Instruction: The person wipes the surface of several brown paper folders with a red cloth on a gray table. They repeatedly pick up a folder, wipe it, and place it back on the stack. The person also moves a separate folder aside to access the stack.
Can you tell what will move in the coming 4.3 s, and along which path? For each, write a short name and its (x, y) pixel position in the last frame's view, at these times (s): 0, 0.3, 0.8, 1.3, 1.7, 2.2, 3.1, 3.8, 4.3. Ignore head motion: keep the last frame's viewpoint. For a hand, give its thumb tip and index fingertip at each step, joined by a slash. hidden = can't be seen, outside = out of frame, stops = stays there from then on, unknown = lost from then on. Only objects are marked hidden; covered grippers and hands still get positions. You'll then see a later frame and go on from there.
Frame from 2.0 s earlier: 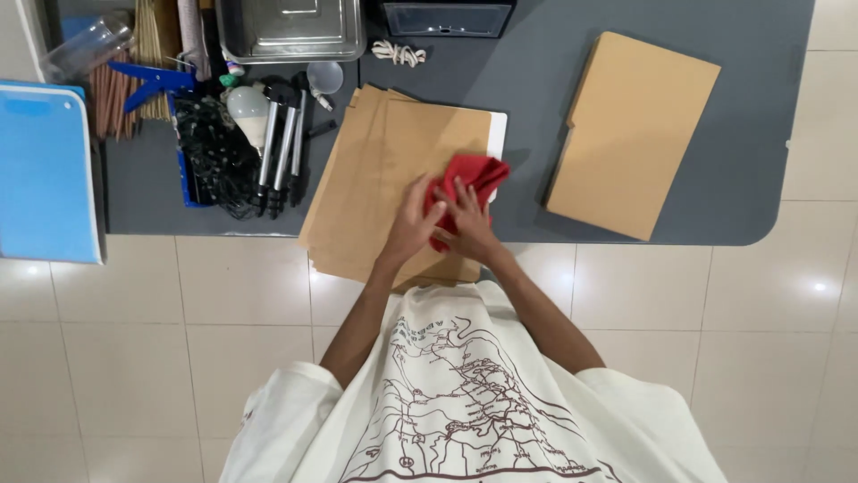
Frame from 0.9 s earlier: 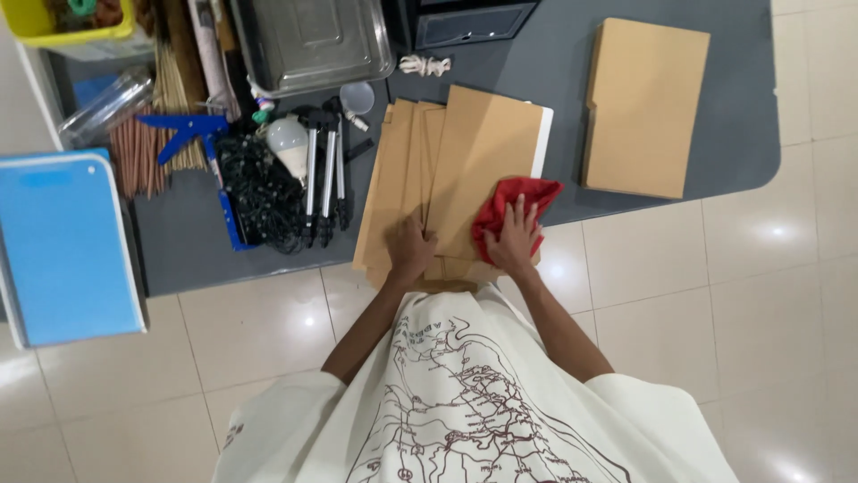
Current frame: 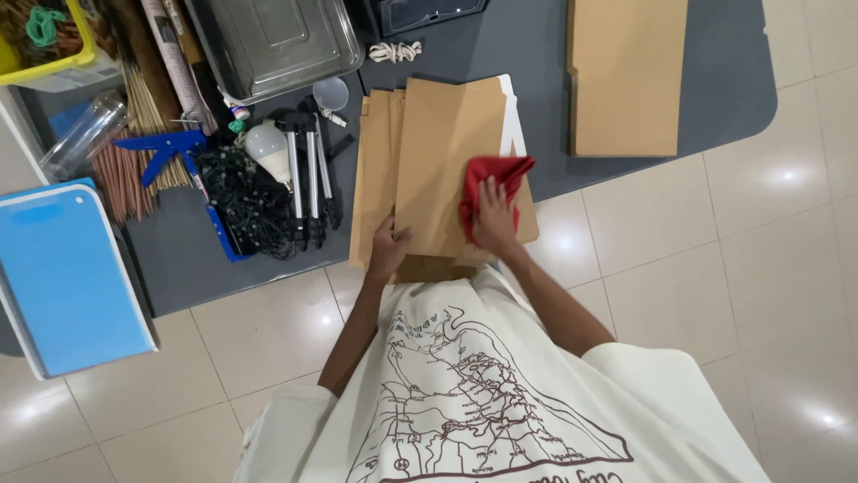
red cloth: (491, 192) (488, 214) (504, 206) (514, 140) (511, 202) (477, 148) (418, 194) (426, 201) (470, 198)
brown paper folder: (452, 169) (455, 176) (456, 169) (455, 171) (461, 173) (458, 172) (447, 181) (425, 180) (426, 178)
left hand: (410, 229)/(407, 220) (410, 233)/(409, 225) (410, 229)/(403, 214) (414, 233)/(407, 224) (415, 232)/(408, 227) (414, 235)/(405, 231) (391, 215)/(407, 217) (390, 228)/(398, 221) (400, 238)/(401, 234)
right hand: (476, 214)/(482, 181) (482, 238)/(479, 207) (499, 227)/(500, 194) (512, 155)/(512, 127) (509, 216)/(507, 186) (445, 179)/(460, 138) (404, 229)/(397, 195) (414, 221)/(408, 189) (453, 212)/(451, 178)

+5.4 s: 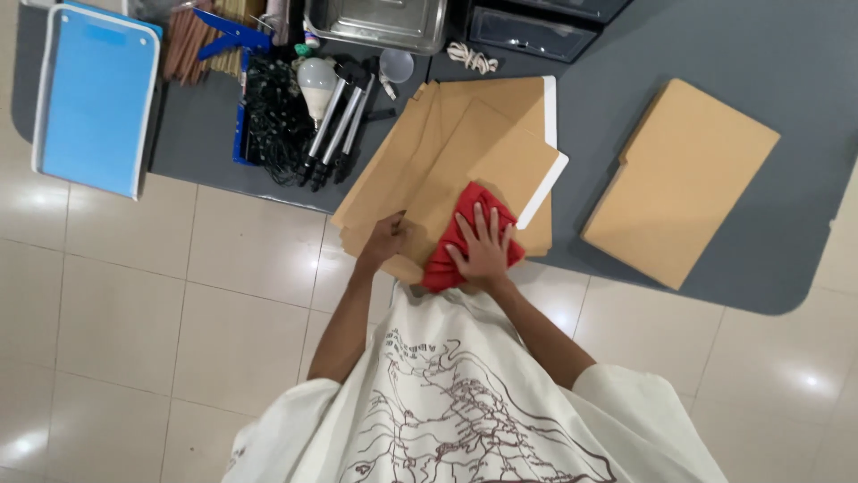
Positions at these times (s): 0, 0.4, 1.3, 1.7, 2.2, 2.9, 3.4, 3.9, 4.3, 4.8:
red cloth: (473, 237) (501, 170) (484, 172) (479, 199) (492, 160) (487, 230) (497, 227) (497, 256) (473, 259) (482, 268)
brown paper folder: (476, 201) (488, 199) (496, 210) (489, 210) (498, 216) (511, 217) (506, 217) (504, 220) (532, 210) (484, 203)
left hand: (409, 231)/(405, 211) (423, 233)/(419, 217) (429, 240)/(423, 222) (429, 242)/(427, 228) (438, 252)/(430, 255) (443, 246)/(447, 234) (435, 247)/(437, 243) (441, 240)/(445, 231) (458, 282)/(472, 260) (416, 212)/(417, 206)
right hand: (447, 248)/(459, 213) (485, 177)/(494, 146) (468, 175)/(474, 146) (459, 207)/(464, 178) (478, 158)/(487, 132) (474, 229)/(494, 205) (485, 222)/(507, 201) (498, 251)/(512, 236) (493, 240)/(495, 231) (496, 251)/(495, 248)

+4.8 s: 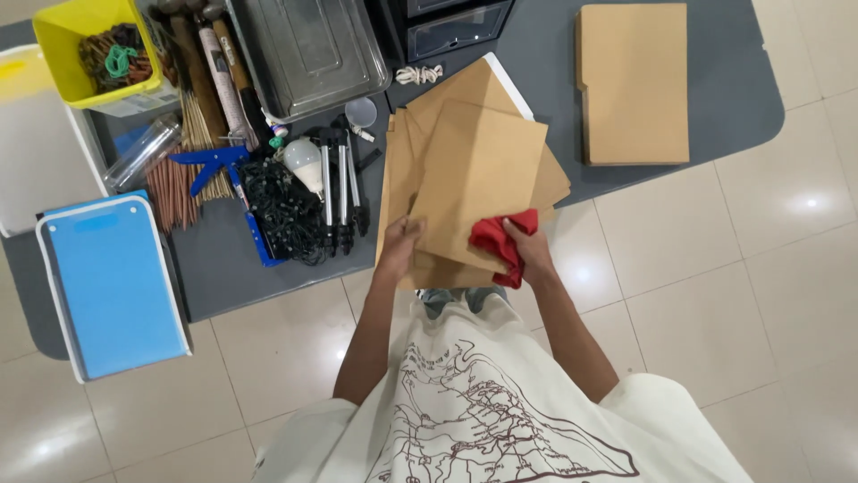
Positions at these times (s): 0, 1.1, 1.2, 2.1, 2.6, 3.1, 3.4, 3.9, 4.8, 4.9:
red cloth: (504, 241) (473, 208) (463, 214) (448, 241) (477, 206) (503, 211) (488, 227) (516, 166) (464, 167) (473, 162)
brown paper folder: (476, 186) (477, 197) (475, 195) (475, 194) (475, 195) (478, 193) (481, 197) (482, 205) stops
left hand: (421, 225)/(419, 221) (416, 232)/(424, 226) (420, 235)/(426, 229) (415, 231)/(423, 224) (421, 234)/(425, 225) (423, 242)/(426, 234) (427, 242)/(427, 234) (425, 249)/(422, 241) stops
right hand: (508, 220)/(506, 219) (449, 237)/(444, 197) (443, 245)/(440, 204) (443, 280)/(423, 237) (465, 233)/(459, 191) (496, 243)/(484, 198) (486, 260)/(462, 223) (498, 191)/(500, 149) (466, 199)/(443, 165) (475, 197)/(450, 162)

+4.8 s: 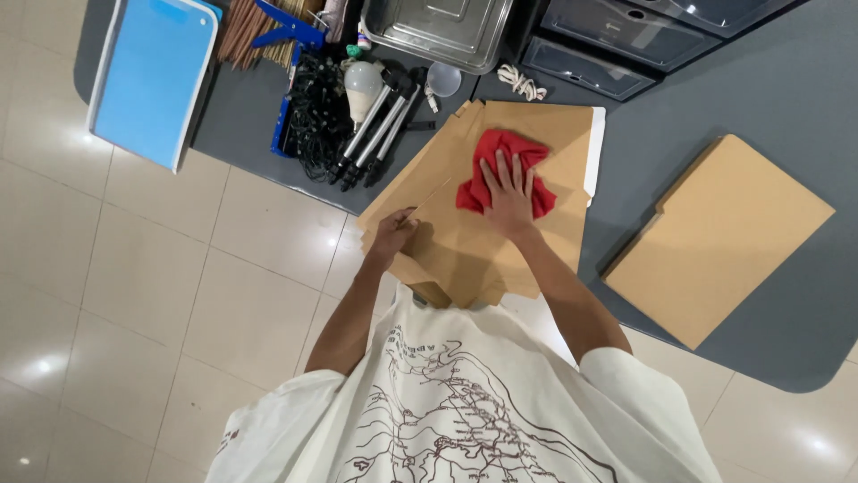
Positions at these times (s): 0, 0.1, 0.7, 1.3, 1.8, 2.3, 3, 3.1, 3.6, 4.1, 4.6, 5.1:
red cloth: (505, 173) (517, 174) (512, 160) (463, 219) (534, 188) (550, 237) (501, 248) (511, 242) (526, 251) (543, 262) (509, 247) (503, 246)
brown paper folder: (492, 212) (492, 214) (501, 230) (475, 232) (478, 232) (483, 231) (477, 221) (474, 189) (536, 219) (727, 267) (716, 255) (705, 252)
left hand: (415, 222)/(417, 212) (417, 222)/(419, 212) (425, 231)/(432, 224) (420, 241)/(426, 237) (421, 238)/(425, 240) (422, 239)/(426, 242) (418, 227)/(411, 232) (409, 211)/(397, 216) (474, 250)/(477, 237) (569, 298)/(574, 268) (503, 283)/(503, 264) (498, 286)/(497, 267)
right hand: (488, 204)/(487, 159) (497, 207)/(496, 160) (503, 183)/(501, 140) (443, 242)/(452, 198) (517, 184)/(542, 163) (529, 240)/(553, 211) (470, 249)/(501, 228) (490, 247)/(517, 223) (598, 286)/(578, 266) (743, 322)/(744, 315) (714, 307)/(727, 309) (710, 305)/(727, 307)

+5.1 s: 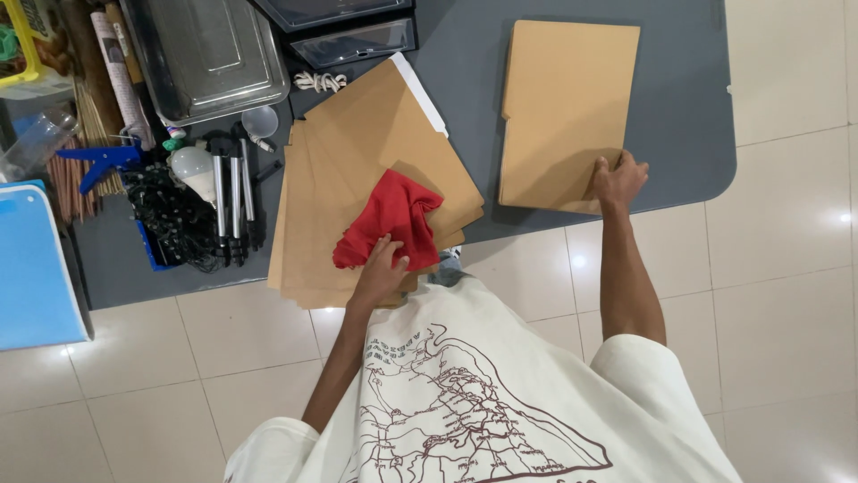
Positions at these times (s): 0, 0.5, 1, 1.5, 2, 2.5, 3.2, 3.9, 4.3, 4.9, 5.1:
red cloth: (391, 223) (392, 224) (393, 223) (450, 179) (400, 228) (397, 242) (417, 198) (415, 165) (473, 187) (460, 202) (451, 190)
brown paper folder: (568, 117) (569, 114) (597, 103) stops
brown paper folder: (397, 168) (397, 168) (397, 168) (397, 168) (362, 177) (338, 181) (404, 210) (414, 210) stops
left hand: (406, 259)/(400, 243) (404, 257)/(400, 242) (357, 247)/(348, 235) (362, 275)/(352, 241) (336, 242)/(340, 234) (333, 242)/(328, 228) (359, 237)/(364, 224) (361, 244)/(366, 229) (366, 245)/(369, 231) stops
right hand: (601, 160)/(618, 152) (600, 158)/(619, 152) (451, 201)/(469, 174) (441, 191)/(455, 155) (393, 237)/(413, 201) (403, 243)/(405, 221) (403, 212)/(405, 176) (404, 186)/(407, 149) (457, 196)/(471, 166) (446, 219)/(456, 187) (435, 193)/(451, 161)

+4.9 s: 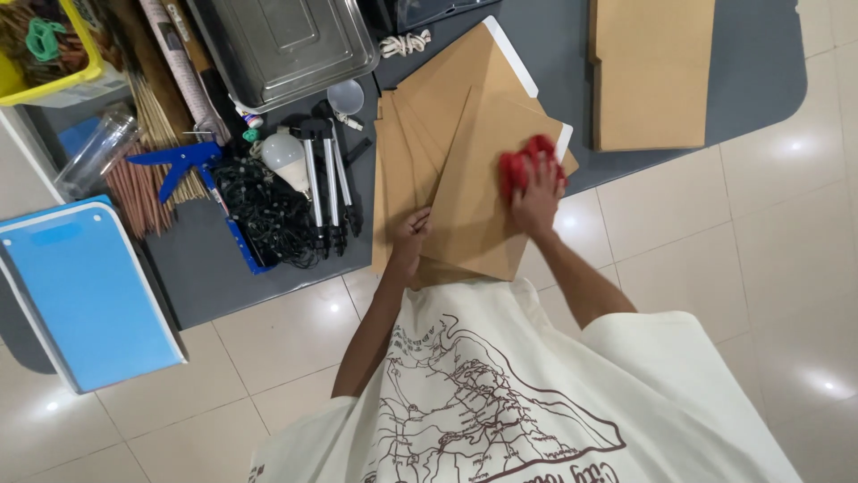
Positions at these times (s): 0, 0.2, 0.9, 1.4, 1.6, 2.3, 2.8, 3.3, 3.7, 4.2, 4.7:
red cloth: (531, 170) (519, 160) (524, 200) (469, 228) (513, 199) (440, 225) (503, 220) (512, 203) (532, 196) (522, 198) (550, 178)
brown paper folder: (491, 181) (489, 182) (501, 187) (465, 165) (459, 161) (462, 161) (464, 173) (473, 177) (483, 174) (504, 179) (529, 151)
left hand: (429, 223)/(430, 208) (429, 220)/(430, 207) (433, 225)/(436, 214) (419, 217)/(417, 202) (419, 216)/(416, 202) (407, 211)/(419, 202) (420, 228)/(416, 214) (447, 243)/(445, 230) (449, 241)/(448, 232) (459, 245)/(460, 236) (512, 235)/(514, 201)
right hand: (516, 189)/(527, 155) (503, 164)/(518, 129) (510, 216)/(511, 181) (480, 255)/(455, 228) (496, 223)/(501, 188) (432, 250)/(422, 218) (491, 248)/(490, 209) (498, 225)/(494, 192) (531, 215)/(516, 188) (526, 218)/(505, 192) (559, 145)/(536, 140)

